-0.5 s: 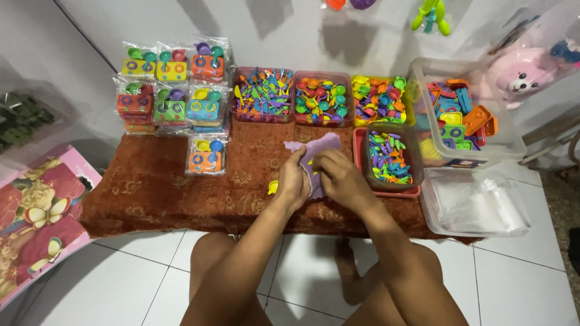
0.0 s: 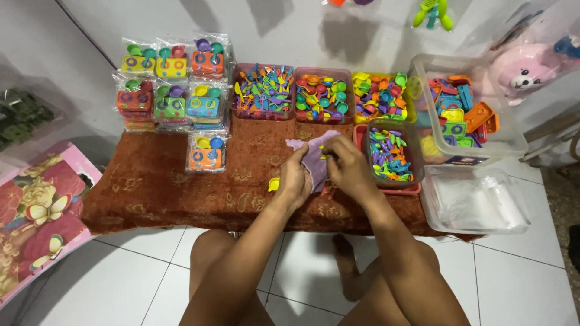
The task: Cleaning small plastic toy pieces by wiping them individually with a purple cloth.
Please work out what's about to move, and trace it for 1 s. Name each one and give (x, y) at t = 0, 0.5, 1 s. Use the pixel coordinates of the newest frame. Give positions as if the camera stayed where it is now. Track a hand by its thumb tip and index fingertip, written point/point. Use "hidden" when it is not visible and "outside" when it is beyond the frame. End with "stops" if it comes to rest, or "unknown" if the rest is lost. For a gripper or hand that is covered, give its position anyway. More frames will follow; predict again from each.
purple cloth: (314, 156) (316, 151) (295, 149)
small yellow toy utensil: (323, 152) (312, 162) (320, 173)
left hand: (301, 146)/(313, 148) (304, 146)/(315, 146) (280, 135)/(290, 135)

